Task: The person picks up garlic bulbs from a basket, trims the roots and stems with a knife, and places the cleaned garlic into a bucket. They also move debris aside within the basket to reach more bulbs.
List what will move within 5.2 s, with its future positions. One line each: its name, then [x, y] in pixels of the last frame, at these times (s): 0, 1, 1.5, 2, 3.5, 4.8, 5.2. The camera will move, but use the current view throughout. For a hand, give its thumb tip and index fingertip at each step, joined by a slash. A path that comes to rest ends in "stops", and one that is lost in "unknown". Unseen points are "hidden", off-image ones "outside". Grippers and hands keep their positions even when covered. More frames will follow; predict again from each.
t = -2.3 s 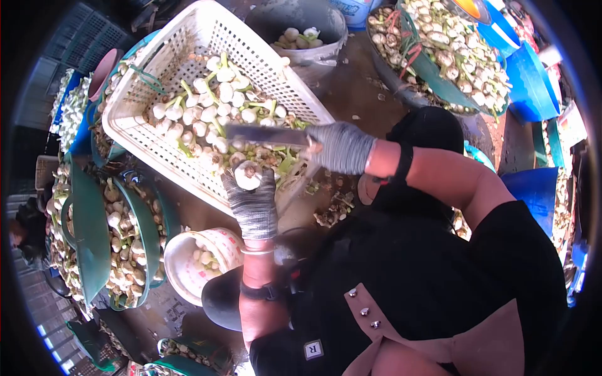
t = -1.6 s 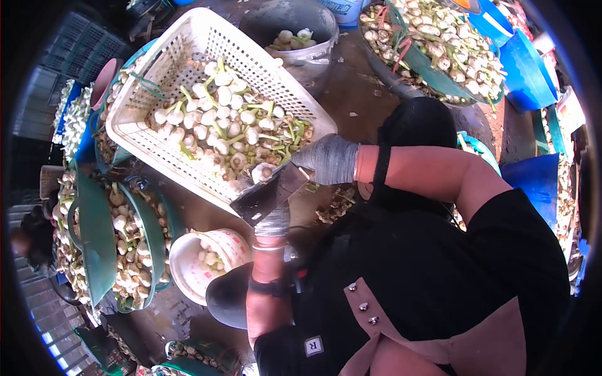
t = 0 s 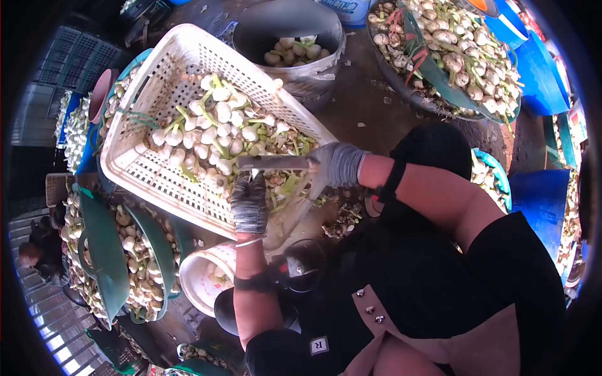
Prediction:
cleaver knife: [277, 163] [252, 234] [281, 145] [278, 77] [262, 106] [250, 156] [253, 156]
garlic bulb: [252, 180] [253, 197] [232, 251] [246, 166] hidden hidden hidden
garlic bulb: hidden hidden hidden hidden hidden [267, 217] [249, 205]
left hand: [261, 183]/[258, 170] [267, 215]/[261, 200] [257, 250]/[228, 232] [261, 179]/[251, 166] [219, 201]/[215, 192] [258, 205]/[261, 197] [263, 217]/[246, 193]
right hand: [312, 180]/[319, 167] [296, 217]/[294, 207] [318, 154]/[321, 147] [294, 129]/[306, 121] [284, 150]/[306, 143] [262, 194]/[276, 187] [269, 196]/[277, 194]

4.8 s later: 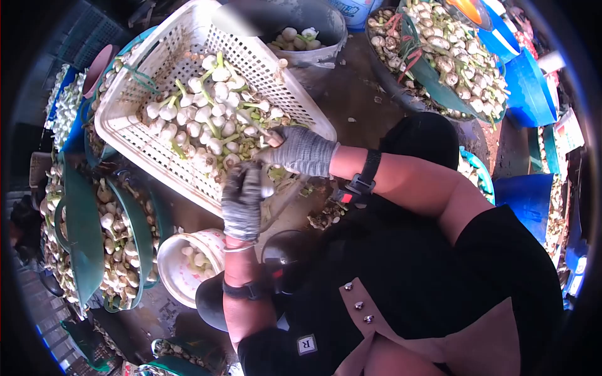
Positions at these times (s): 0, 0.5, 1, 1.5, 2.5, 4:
cleaver knife: [252, 122] [254, 125] [253, 196] [285, 113] [223, 143] [313, 45]
garlic bulb: [262, 186] [245, 171] [250, 168] [248, 196] [238, 175] [172, 228]
left hand: [255, 171]/[257, 165] [259, 183]/[243, 160] [265, 190]/[263, 175] [274, 189]/[251, 174] [262, 181]/[239, 153] [184, 226]/[171, 219]
right hand: [260, 161]/[273, 156] [265, 166]/[273, 167] [302, 183]/[300, 173] [313, 136]/[314, 130] [262, 187]/[263, 159] [303, 84]/[307, 85]

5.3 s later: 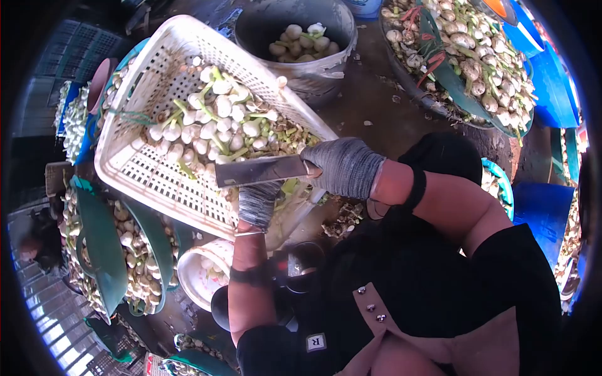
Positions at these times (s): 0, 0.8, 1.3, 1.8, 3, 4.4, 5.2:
cleaver knife: [264, 170] [267, 212] [247, 152] [248, 223] [250, 171] [255, 177] [240, 240]
garlic bulb: hidden hidden hidden hidden hidden [256, 215] [243, 207]
left hand: [280, 184]/[276, 161] [280, 210]/[269, 200] [287, 205]/[247, 180] [264, 212]/[261, 200] [187, 244]/[175, 237] [264, 217]/[258, 206] [260, 224]/[251, 215]
right hand: [309, 177]/[314, 166] [306, 196]/[299, 185] [266, 204]/[271, 197] [288, 227]/[284, 204] [287, 197]/[299, 184] [272, 216]/[281, 197] [282, 241]/[283, 227]

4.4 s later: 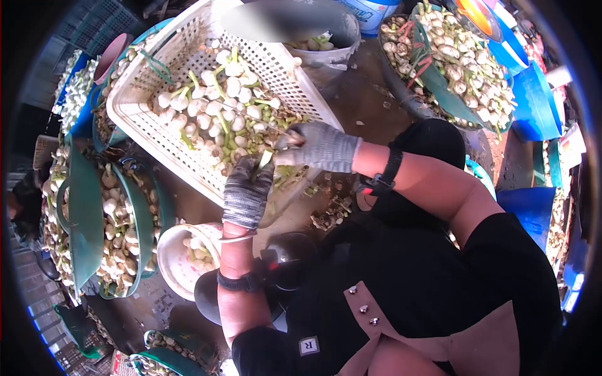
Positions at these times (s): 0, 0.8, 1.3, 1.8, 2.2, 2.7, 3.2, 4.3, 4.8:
cleaver knife: [268, 127] [244, 185] [254, 205] [279, 111] [304, 51] [331, 27] [306, 51] [263, 188] [258, 114]
garlic bulb: [262, 167] [246, 165] [255, 167] [233, 197] hidden hidden hidden hidden hidden
garlic bulb: hidden hidden hidden hidden hidden hidden [269, 117] [254, 171] [267, 161]
left hand: [270, 169]/[264, 160] [260, 186]/[253, 173] [262, 195]/[258, 183] [258, 201]/[235, 180] [201, 173]/[191, 163] [284, 103]/[277, 91] [278, 124]/[267, 111] [268, 190]/[267, 168] [285, 169]/[253, 138]
right hand: [280, 163]/[288, 152] [289, 186]/[291, 173] [305, 186]/[303, 177] [314, 127]/[321, 121] [299, 90]/[301, 87] [335, 73]/[330, 70] [325, 90]/[322, 90] [298, 172]/[296, 164] [265, 155]/[265, 150]

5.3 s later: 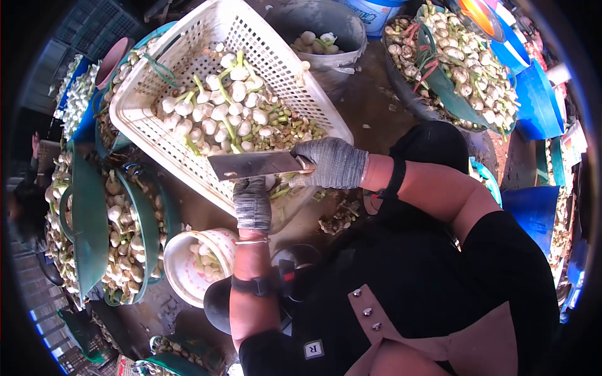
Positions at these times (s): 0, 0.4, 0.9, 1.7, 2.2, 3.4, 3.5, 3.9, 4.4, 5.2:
cleaver knife: [258, 164] [265, 126] [297, 65] [306, 61] [265, 142] [259, 133] [260, 184] [274, 213] [277, 133] [307, 63]
garlic bulb: [252, 182] [276, 171] hidden hidden hidden hidden hidden hidden hidden hidden
garlic bulb: hidden hidden hidden hidden [266, 179] [256, 170] [257, 163] [261, 183] [223, 205] hidden
left hand: [266, 176]/[261, 161] [278, 172]/[277, 173] [187, 212]/[176, 205] [264, 169]/[251, 152] [271, 172]/[264, 160] [271, 189]/[259, 162] [268, 193]/[259, 172] [270, 203]/[267, 195] [247, 206]/[213, 185] [272, 128]/[256, 129]
right hand: [293, 184]/[294, 161] [292, 173]/[308, 158] [301, 120]/[302, 124] [323, 104]/[316, 109] [297, 168]/[307, 157] [298, 158]/[300, 147] [311, 172]/[306, 158] [320, 191]/[305, 179] [310, 151]/[319, 143] [324, 109]/[324, 109]

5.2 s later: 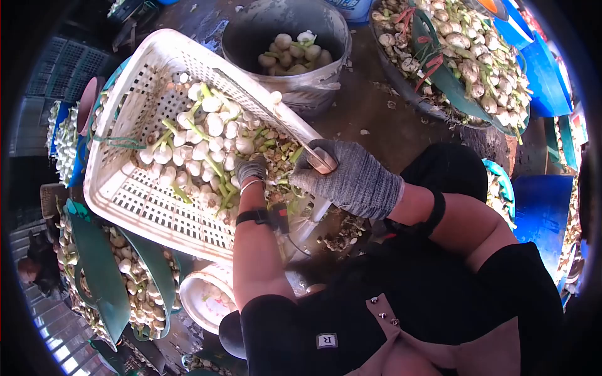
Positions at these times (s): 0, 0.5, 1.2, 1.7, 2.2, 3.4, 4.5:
cleaver knife: [268, 115] [262, 123] [260, 270] [265, 200] [237, 256] [277, 103] [260, 222]
garlic bulb: hidden [280, 158] [257, 233] [255, 248] [266, 253] hidden hidden
left hand: [260, 156]/[244, 157] [286, 158]/[277, 153] [273, 245]/[262, 227] [281, 251]/[255, 228] [273, 242]/[266, 228] [254, 142]/[244, 132] [268, 235]/[264, 227]
right hand: [297, 182]/[299, 174] [296, 182]/[296, 170] [302, 255]/[295, 243] [279, 234]/[282, 217] [278, 271]/[270, 239] [295, 168]/[299, 170] [296, 235]/[304, 216]

